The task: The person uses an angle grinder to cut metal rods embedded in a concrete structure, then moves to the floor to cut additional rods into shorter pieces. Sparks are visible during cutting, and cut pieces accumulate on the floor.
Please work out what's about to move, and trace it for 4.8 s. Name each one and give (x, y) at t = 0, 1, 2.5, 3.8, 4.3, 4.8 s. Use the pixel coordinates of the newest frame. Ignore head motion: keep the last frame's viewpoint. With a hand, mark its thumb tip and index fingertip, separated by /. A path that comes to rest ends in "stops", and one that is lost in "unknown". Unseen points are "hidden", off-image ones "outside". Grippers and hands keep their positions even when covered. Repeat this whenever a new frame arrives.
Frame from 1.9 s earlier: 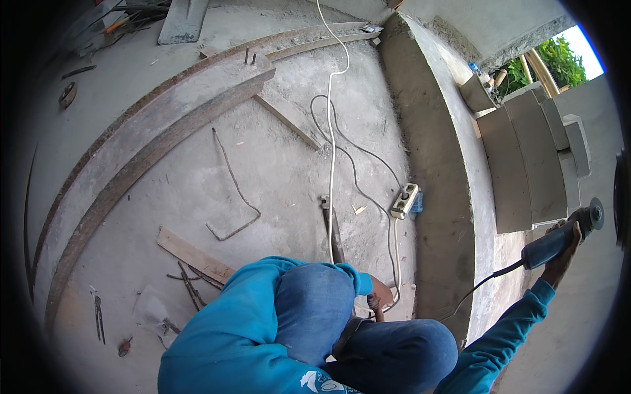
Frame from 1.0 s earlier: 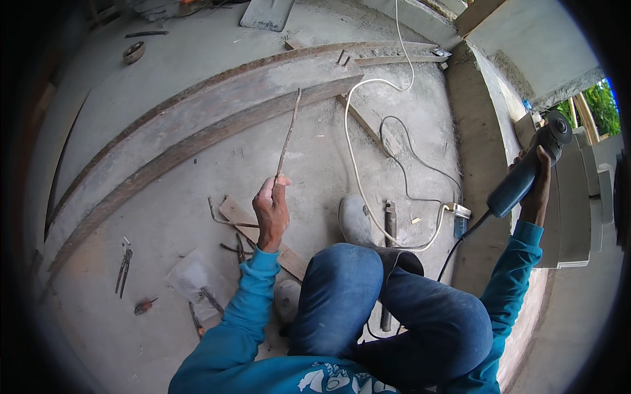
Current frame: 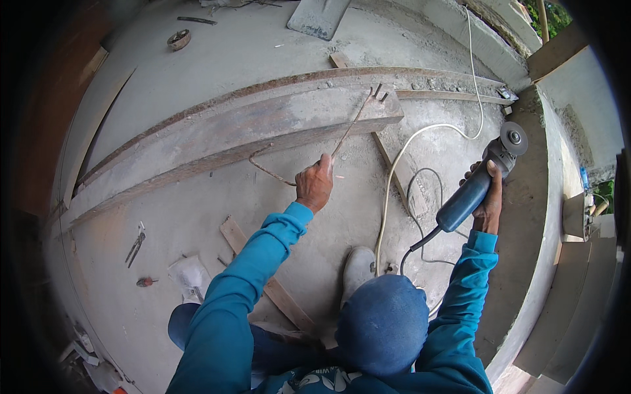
blue angle grinder: (479, 182) (461, 176) (429, 168) (425, 169) (424, 169) (408, 167)
long bent metal rod: (317, 172) (329, 179) (366, 183) (347, 157) (305, 139) (306, 155)
left hand: (331, 165)/(324, 164) (340, 178)/(337, 175) (368, 183)/(360, 179) (349, 150)/(352, 166) (308, 136)/(307, 151) (314, 151)/(309, 162)
right hand: (488, 163)/(476, 165) (462, 159)/(457, 163) (424, 161)/(423, 162) (421, 161)/(421, 162) (419, 162)/(419, 162) (399, 164)/(400, 158)

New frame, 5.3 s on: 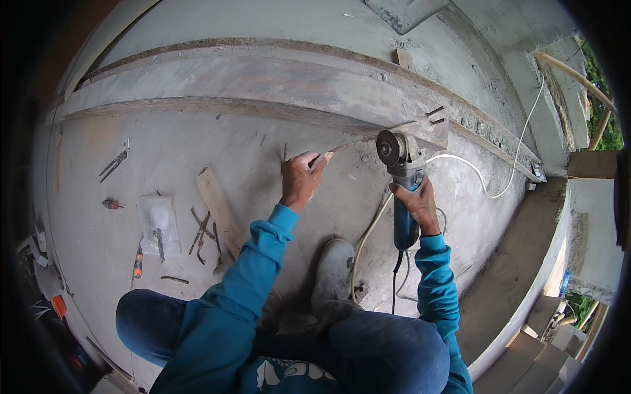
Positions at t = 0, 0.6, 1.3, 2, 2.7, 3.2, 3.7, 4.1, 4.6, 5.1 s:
blue angle grinder: (406, 187) (409, 175) (411, 176) (420, 206) (412, 206) (389, 200) (372, 201) (353, 186) (336, 176) (336, 178)
long bent metal rod: (320, 157) (322, 156) (324, 157) (193, 186) (268, 191) (264, 198) (276, 192) (283, 205) (289, 206) (284, 207)
left hand: (330, 156)/(318, 167) (333, 156)/(321, 167) (337, 153)/(324, 168) (252, 154)/(240, 157) (283, 181)/(268, 170) (275, 194)/(271, 184) (283, 186)/(283, 187) (294, 202)/(289, 199) (297, 204)/(296, 204) (287, 201)/(289, 203)
right hand: (393, 188)/(402, 174) (395, 177)/(407, 163) (397, 179)/(407, 165) (411, 204)/(420, 191) (404, 201)/(413, 190) (380, 200)/(388, 187) (360, 201)/(369, 188) (341, 192)/(345, 173) (329, 188)/(327, 162) (326, 190)/(326, 165)

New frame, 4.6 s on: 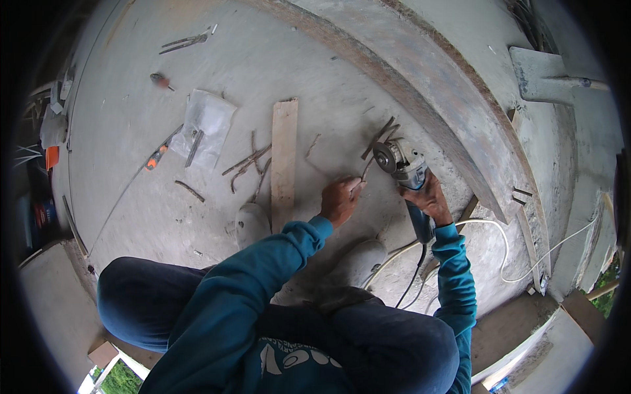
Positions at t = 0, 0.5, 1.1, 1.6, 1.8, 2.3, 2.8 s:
blue angle grinder: (411, 183) (412, 186) (441, 237) (423, 223) (410, 205) (405, 197) (460, 242)
long bent metal rod: (353, 183) (350, 182) (383, 150) (348, 146) (324, 140) (350, 146) (434, 150)
left hand: (362, 186)/(360, 185) (357, 179)/(356, 181) (378, 158)/(374, 168) (364, 145)/(353, 151) (337, 145)/(328, 155) (352, 151)/(351, 152) (428, 159)/(428, 155)
right hand: (399, 190)/(409, 165) (398, 192)/(409, 168) (433, 233)/(440, 222) (411, 221)/(425, 208) (399, 204)/(414, 191) (392, 194)/(405, 185) (454, 234)/(464, 227)

